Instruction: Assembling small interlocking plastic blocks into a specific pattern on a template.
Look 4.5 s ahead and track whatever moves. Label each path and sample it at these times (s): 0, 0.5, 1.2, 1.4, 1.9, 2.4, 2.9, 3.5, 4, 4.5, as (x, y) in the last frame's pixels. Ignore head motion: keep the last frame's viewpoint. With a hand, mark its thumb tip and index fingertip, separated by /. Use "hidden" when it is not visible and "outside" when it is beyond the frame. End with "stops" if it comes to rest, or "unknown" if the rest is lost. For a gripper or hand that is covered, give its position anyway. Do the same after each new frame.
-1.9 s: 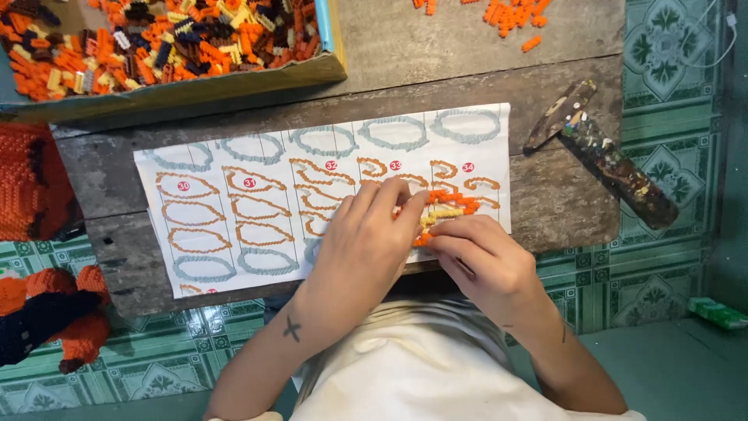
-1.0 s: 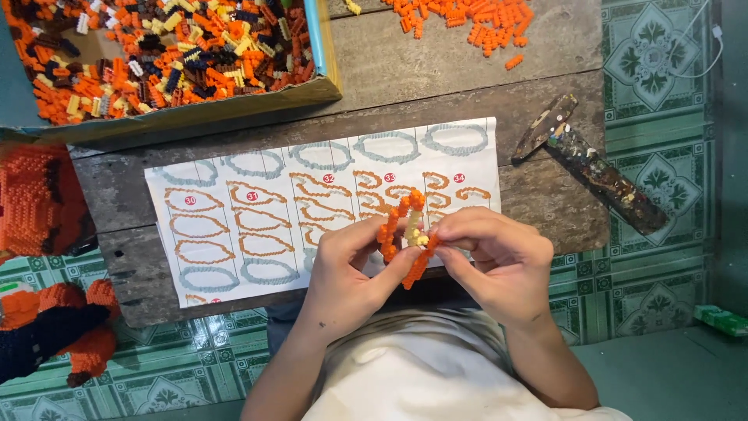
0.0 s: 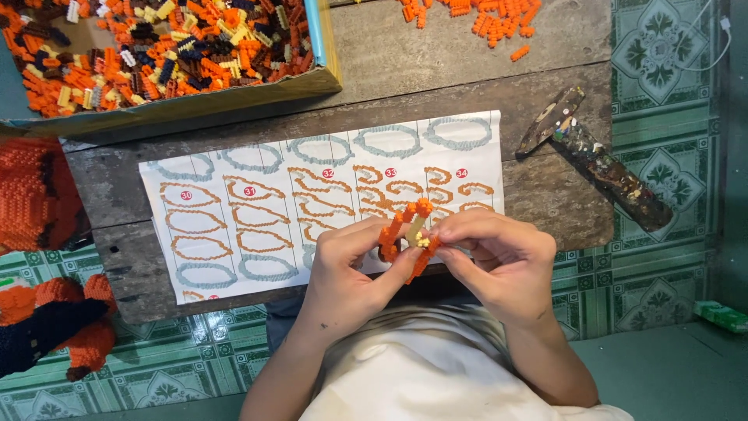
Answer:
orange and yellow block assembly: (410, 237) (411, 239) (415, 244) (420, 255) (433, 285) (436, 250) (397, 207) (392, 209) stops
paint-spattered hammer: (595, 159) (595, 159) (595, 159) (595, 159) (595, 159) (595, 159) (581, 152) (532, 209) (445, 244) (430, 250)
left hand: (417, 251)/(426, 235) (416, 256)/(422, 241) (424, 260)/(425, 254) (431, 266)/(428, 269) (451, 294)/(450, 280) (425, 284)/(407, 218) (357, 222)/(359, 197) (414, 278)/(388, 228) (406, 277)/(374, 226) (412, 276)/(368, 233)
right hand: (438, 250)/(445, 238) (439, 251)/(444, 236) (440, 255)/(446, 241) (446, 266)/(450, 254) (459, 289)/(465, 284) (466, 277)/(467, 267) (573, 187)/(605, 146) (554, 258)/(534, 208) (502, 291)/(445, 247) (475, 279)/(423, 251)

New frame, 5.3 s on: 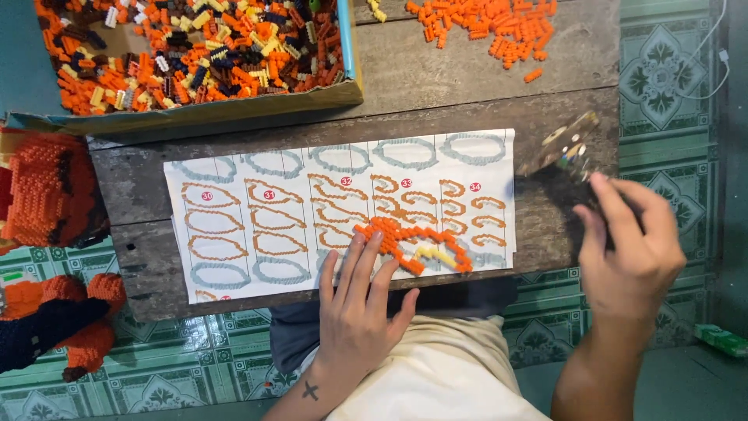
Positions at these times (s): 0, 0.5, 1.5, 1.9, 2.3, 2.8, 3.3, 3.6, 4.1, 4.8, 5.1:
orange and yellow block assembly: (413, 246) (420, 245) (433, 250) (431, 249) (430, 248) (430, 249) (444, 238) (457, 231) (461, 225) stops
left hand: (415, 286)/(398, 262) (412, 280)/(400, 260) (399, 276)/(395, 266) (365, 255)/(362, 240) (365, 249)/(365, 240) (369, 246)/(367, 242) (383, 244)/(380, 238) (390, 237)/(390, 228) (391, 246)/(399, 237) (374, 274)/(377, 260) (407, 299)/(408, 292)
right hand: (585, 200)/(600, 179) (583, 176)/(591, 156) (468, 266)/(471, 234) (466, 265)/(471, 232) (467, 263)/(471, 230) (468, 261)/(467, 236) (483, 248)/(476, 213) (520, 175)/(519, 145) (433, 37)/(456, 33) (415, 246)/(403, 241) (424, 306)/(412, 285)

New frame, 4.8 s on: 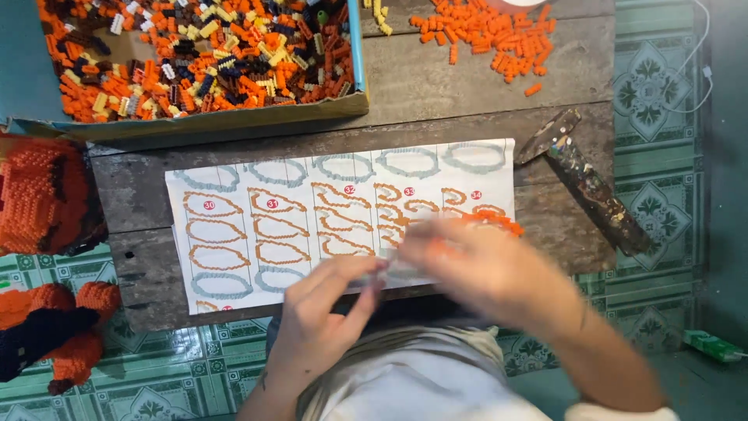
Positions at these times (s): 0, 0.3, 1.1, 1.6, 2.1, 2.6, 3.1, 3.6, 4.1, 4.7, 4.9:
orange and yellow block assembly: (465, 232) (465, 232) (456, 236) (452, 239) (452, 239) (452, 239) (456, 239) (458, 240) (458, 241) (432, 273) (386, 297)
small orange block: hidden (413, 300) (394, 247) (391, 247) (391, 247) (394, 248) hidden hidden hidden hidden hidden
left hand: (378, 283)/(381, 269) (409, 308)/(411, 301) (386, 253)/(385, 249) (386, 252)/(387, 247) (387, 252)/(388, 246) (390, 255)/(387, 247) (393, 257)/(396, 250) (390, 257)/(396, 250) (393, 254)/(393, 245) (381, 273)/(379, 259) (337, 266)/(338, 253)
right hand: (418, 255)/(404, 250) (426, 315)/(413, 294) (419, 254)/(410, 242) (413, 258)/(400, 249) (413, 256)/(397, 249) (545, 234)/(518, 224) (495, 267)/(486, 259) (470, 272)/(469, 265) (468, 271)/(468, 264) (444, 315)/(447, 306) (465, 272)/(491, 310)

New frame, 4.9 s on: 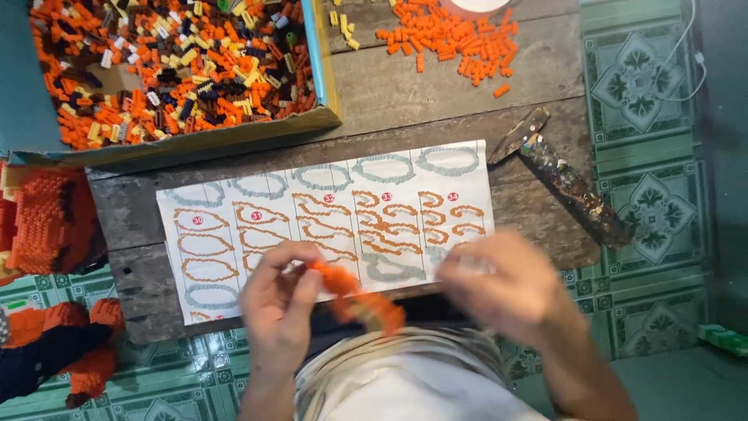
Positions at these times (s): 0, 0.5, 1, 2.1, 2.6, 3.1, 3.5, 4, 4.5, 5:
orange and yellow block assembly: (356, 298) (334, 258) (323, 265) (331, 265) (330, 265) (328, 266) (322, 272) (283, 276) (305, 280) (314, 279)
small orange block: hidden hidden hidden (376, 242) (375, 242) (378, 243) (369, 248) (332, 251) (347, 254) (355, 254)
left hand: (314, 272)/(314, 259) (354, 254)/(369, 243) (359, 247)/(357, 245) (363, 254)/(369, 245) (362, 256)/(368, 246) (354, 253)/(358, 248) (345, 265)/(355, 253) (314, 270)/(316, 256) (332, 275)/(335, 258) (337, 273)/(345, 256)
right hand: (436, 271)/(466, 308) (469, 66)/(465, 60) (430, 160)/(426, 165) (386, 247)/(381, 245) (385, 247)/(380, 246) (412, 217)/(391, 209) (421, 34)/(408, 32) (422, 32)/(436, 51) (420, 47)/(415, 47) (433, 216)/(429, 209)

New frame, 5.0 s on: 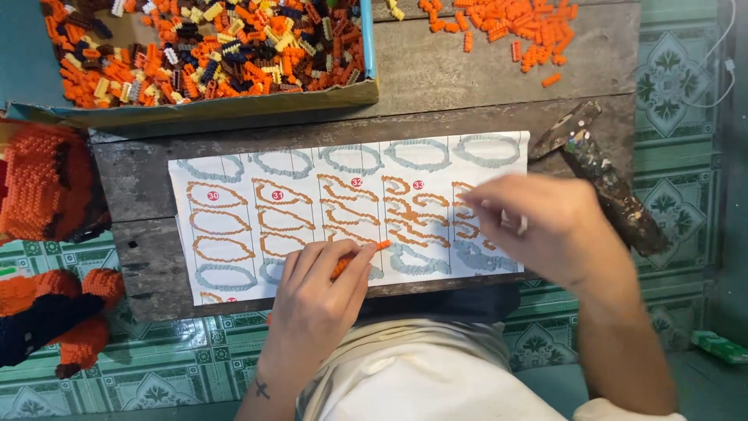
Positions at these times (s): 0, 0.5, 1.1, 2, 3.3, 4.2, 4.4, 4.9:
orange and yellow block assembly: (338, 269) (358, 271) (358, 272) (354, 279) (393, 226) (389, 280) (396, 273) (407, 270)
small orange block: (383, 244) (404, 246) hidden hidden hidden hidden hidden hidden
small orange block: hidden hidden hidden hidden hidden (490, 40) (497, 20) hidden
left hand: (362, 263)/(373, 246) (383, 260)/(394, 249) (384, 261)/(394, 249) (389, 274)/(397, 257) (384, 237)/(398, 226) (396, 286)/(399, 266) (385, 260)/(387, 244) (392, 255)/(393, 236)
right hand: (472, 211)/(471, 204) (432, 249)/(429, 247) (415, 255)/(422, 255) (414, 265)/(418, 265) (531, 38)/(529, 28) (501, 43)/(503, 39) (503, 48)/(493, 15) (478, 177)/(461, 166)

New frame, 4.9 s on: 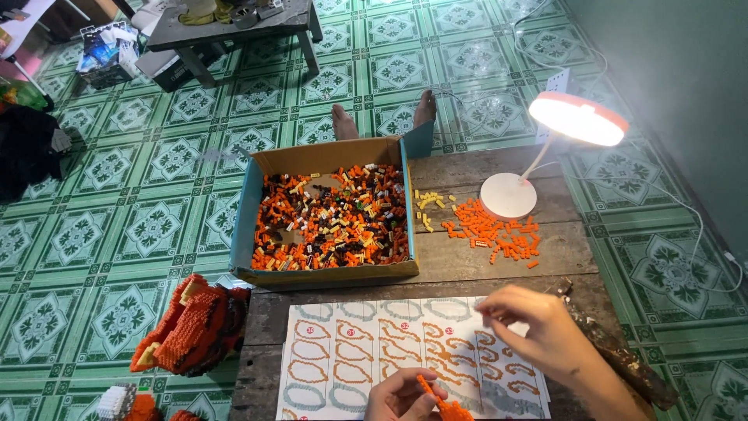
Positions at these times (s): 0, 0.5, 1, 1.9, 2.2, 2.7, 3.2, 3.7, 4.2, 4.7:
orange and yellow block assembly: (450, 408) (460, 407) outside outside outside outside outside outside outside outside
small orange block: hidden hidden hidden (483, 371) (482, 375) (450, 404) (451, 406) (450, 403) (442, 403) (427, 399)
left hand: (437, 390)/(438, 378) (438, 392)/(439, 373) (438, 408)/(437, 381) (436, 419)/(436, 405) outside/(439, 404) outside/(448, 398) outside/(450, 399) outside/(452, 400) (445, 412)/(446, 399) (432, 406)/(432, 395)
right hand: (487, 324)/(474, 315) (467, 375)/(457, 368) (454, 399)/(450, 394) (487, 379)/(483, 371) (485, 377)/(481, 373) (457, 411)/(454, 402) (456, 411)/(453, 406) (455, 408)/(453, 404) (456, 420)/(460, 411) outside

